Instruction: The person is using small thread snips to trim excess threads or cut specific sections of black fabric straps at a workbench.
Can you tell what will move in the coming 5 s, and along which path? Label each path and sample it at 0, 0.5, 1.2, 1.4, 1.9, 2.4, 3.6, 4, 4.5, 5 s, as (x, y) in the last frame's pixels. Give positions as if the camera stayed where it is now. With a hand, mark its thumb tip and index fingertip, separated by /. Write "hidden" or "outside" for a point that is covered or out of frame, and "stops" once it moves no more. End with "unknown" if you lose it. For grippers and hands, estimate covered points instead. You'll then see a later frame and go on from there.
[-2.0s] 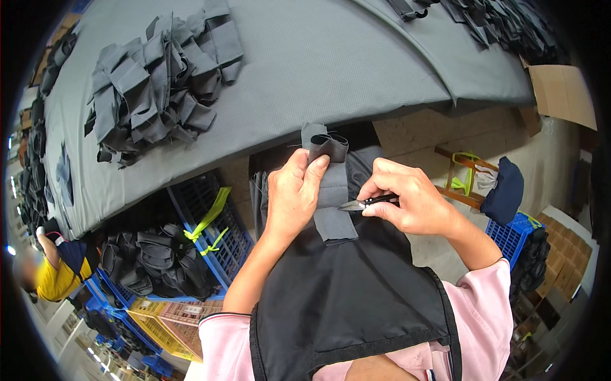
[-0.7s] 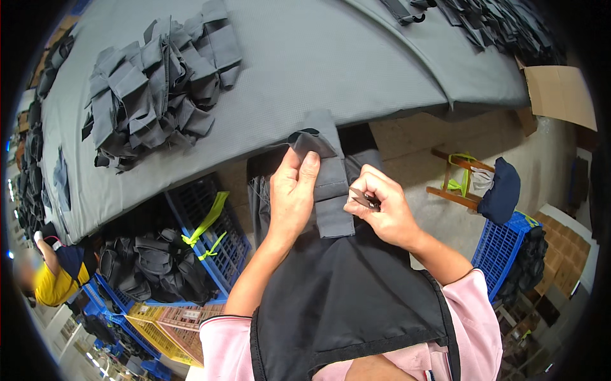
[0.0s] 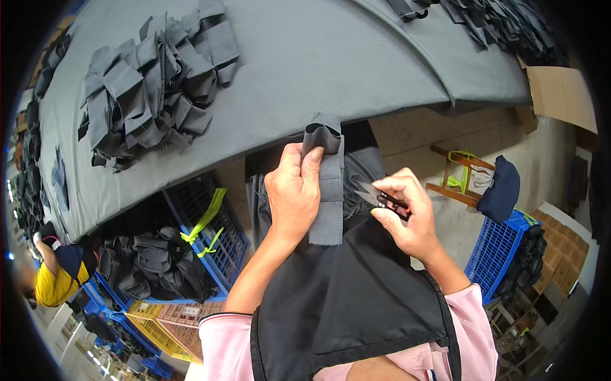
black thread snips with orange cord: (382, 199) (362, 211) (351, 206) (371, 200) (351, 206) (355, 215) (359, 144) (402, 84) (411, 41) (431, 36)
dark gray fabric strap: (327, 181) (330, 182) (331, 184) (329, 185) (330, 185) (328, 177) (293, 149) (84, 86) (125, 68) (125, 68)
dark gray fabric strap: (400, 8) (400, 8) (400, 8) (400, 8) (400, 8) (400, 8) (400, 8) (400, 8) outside outside
left hand: (319, 148)/(312, 150) (325, 153)/(316, 154) (325, 153)/(314, 155) (325, 150)/(314, 153) (327, 153)/(316, 155) (318, 146)/(314, 148) (265, 137)/(300, 147) (82, 112)/(100, 96) (75, 122)/(74, 125) (333, 47)/(328, 39)
right hand: (372, 213)/(378, 190) (367, 220)/(370, 202) (369, 214)/(364, 204) (371, 209)/(369, 195) (370, 217)/(366, 206) (348, 237)/(344, 214) (343, 151)/(343, 145) (384, 79)/(368, 71) (387, 2)/outside (405, 21)/(413, 5)

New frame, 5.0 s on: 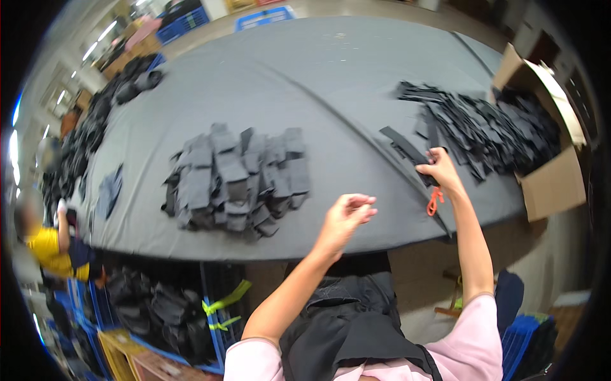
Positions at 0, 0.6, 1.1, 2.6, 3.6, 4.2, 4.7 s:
black thread snips with orange cord: (434, 181) (385, 229) (377, 229) (364, 269) (355, 288) (354, 293) (356, 295)
dark gray fabric strap: (410, 153) (361, 211) (352, 225) (342, 283) (333, 296) stops
left hand: (364, 204)/(362, 196) (358, 237)/(351, 208) (342, 238)/(344, 226) (342, 251)/(350, 266) (348, 270)/(356, 283) (354, 271)/(357, 290) (356, 274)/(356, 292)
right hand: (416, 173)/(424, 156) (366, 234)/(372, 217) (369, 238)/(365, 216) (371, 275)/(366, 262) (370, 283)/(363, 280) (369, 290)/(362, 286) (373, 293)/(364, 287)

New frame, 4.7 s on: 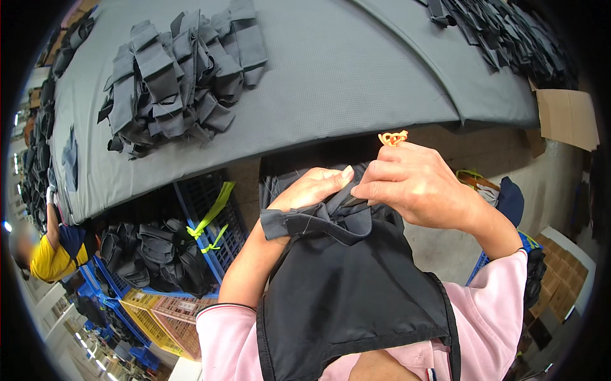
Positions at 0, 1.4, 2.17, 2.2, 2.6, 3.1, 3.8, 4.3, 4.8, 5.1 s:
black thread snips with orange cord: (354, 201) (356, 203) (388, 198) (389, 197) (383, 203) (391, 200) (369, 162) (378, 185) (372, 187) (374, 189)
dark gray fabric strap: (323, 214) (327, 214) (349, 189) (352, 189) (350, 185) (347, 188) (342, 153) (344, 156) (350, 162) (353, 163)
left hand: (350, 167)/(352, 194) (355, 171)/(361, 193) (350, 164)/(350, 168) (350, 163)/(352, 165) (343, 159)/(352, 168) (345, 164)/(351, 174) (343, 192)/(333, 156) (346, 189)/(337, 155) (349, 197)/(346, 161) (346, 201)/(352, 165)
right hand: (378, 198)/(365, 190) (379, 202)/(367, 194) (374, 197)/(373, 177) (371, 193)/(371, 180) (366, 198)/(373, 198) (375, 195)/(365, 187) (363, 169)/(359, 155) (380, 196)/(386, 180) stops

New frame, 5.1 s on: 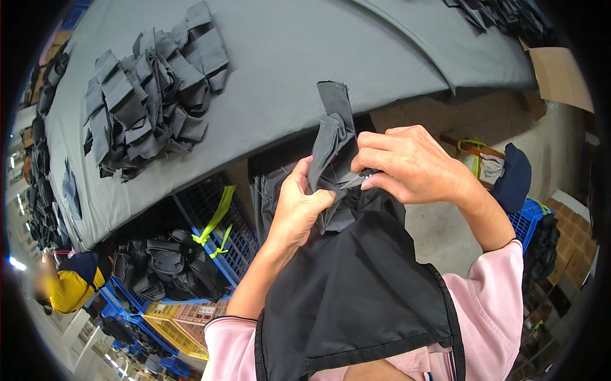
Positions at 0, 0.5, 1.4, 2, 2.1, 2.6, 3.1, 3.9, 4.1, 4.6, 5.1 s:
black thread snips with orange cord: (357, 178) (362, 175) (354, 155) (342, 182) (339, 184) (330, 189) (330, 187) (326, 166) (340, 169) (370, 163) (358, 164)
dark gray fabric strap: (333, 152) (329, 150) (298, 137) (280, 137) (281, 135) (286, 139) (288, 139) (300, 140) (306, 141) (302, 148) (308, 149)
left hand: (330, 194)/(333, 154) (329, 186)/(322, 150) (313, 152)/(311, 136) (257, 131)/(301, 115) (256, 130)/(301, 113) (260, 132)/(303, 115) (268, 139)/(304, 118) (286, 145)/(317, 126) (290, 146)/(323, 128) (282, 150)/(309, 133) (287, 152)/(309, 136)
right hand: (371, 184)/(367, 167) (376, 185)/(373, 170) (349, 162)/(352, 150) (336, 190)/(339, 173) (334, 191)/(338, 174) (331, 195)/(337, 183) (332, 195)/(335, 181) (333, 171)/(334, 157) (340, 176)/(344, 161) (360, 171)/(366, 154) (354, 171)/(359, 157)

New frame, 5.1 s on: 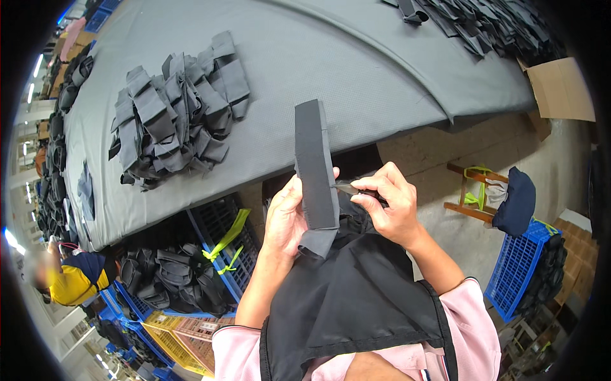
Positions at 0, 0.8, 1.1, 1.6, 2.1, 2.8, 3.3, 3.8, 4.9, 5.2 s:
black thread snips with orange cord: (359, 190) (340, 204) (325, 210) (327, 214) (325, 213) (353, 208) (355, 177) (362, 181) (367, 142) (361, 147)
dark gray fabric strap: (316, 176) (309, 181) (315, 182) (313, 184) (317, 185) (305, 191) (314, 198) (319, 198) (334, 206) (328, 202)
left hand: (298, 177)/(318, 165) (298, 180)/(312, 186) (307, 186)/(320, 192) (310, 185)/(317, 198) (314, 188)/(324, 197) (306, 186)/(321, 168) (321, 196)/(328, 190) (326, 197)/(330, 187) (333, 209)/(336, 164) (323, 185)/(336, 159)
right hand: (355, 196)/(360, 184) (340, 212)/(342, 197) (324, 217)/(326, 201) (327, 220)/(330, 205) (324, 219)/(327, 206) (341, 216)/(343, 191) (354, 184)/(353, 165) (358, 187)/(355, 167) (345, 159)/(351, 149) (351, 159)/(354, 144)

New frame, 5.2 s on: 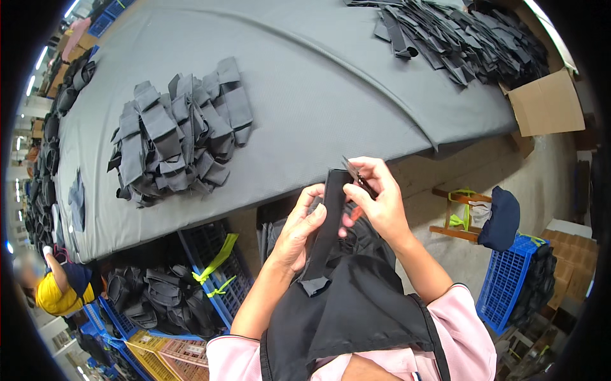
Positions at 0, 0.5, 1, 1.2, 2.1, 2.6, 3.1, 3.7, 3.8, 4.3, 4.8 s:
black thread snips with orange cord: (356, 174) (359, 185) (369, 191) (364, 192) (359, 169) (358, 179) (341, 200) (334, 204) (334, 206) (335, 207) (354, 209)
dark gray fabric strap: (327, 225) (323, 195) (314, 196) (313, 198) (335, 202) (315, 220) (318, 223) (320, 224) (321, 225) (324, 227) (324, 219)
left hand: (324, 209)/(333, 185) (332, 212)/(329, 178) (324, 211)/(328, 179) (322, 213)/(328, 181) (349, 228)/(327, 171) (320, 205)/(321, 195) (325, 208)/(325, 193) (313, 210)/(328, 196) (315, 212)/(329, 196) (320, 215)/(335, 203) (323, 209)/(328, 196)
right hand: (347, 185)/(349, 172) (357, 189)/(353, 178) (362, 195)/(364, 182) (360, 196)/(366, 183) (346, 180)/(351, 184) (349, 187)/(355, 175) (350, 207)/(349, 194) (342, 212)/(341, 198) (341, 212)/(341, 198) (342, 213)/(340, 201) (333, 215)/(344, 204)

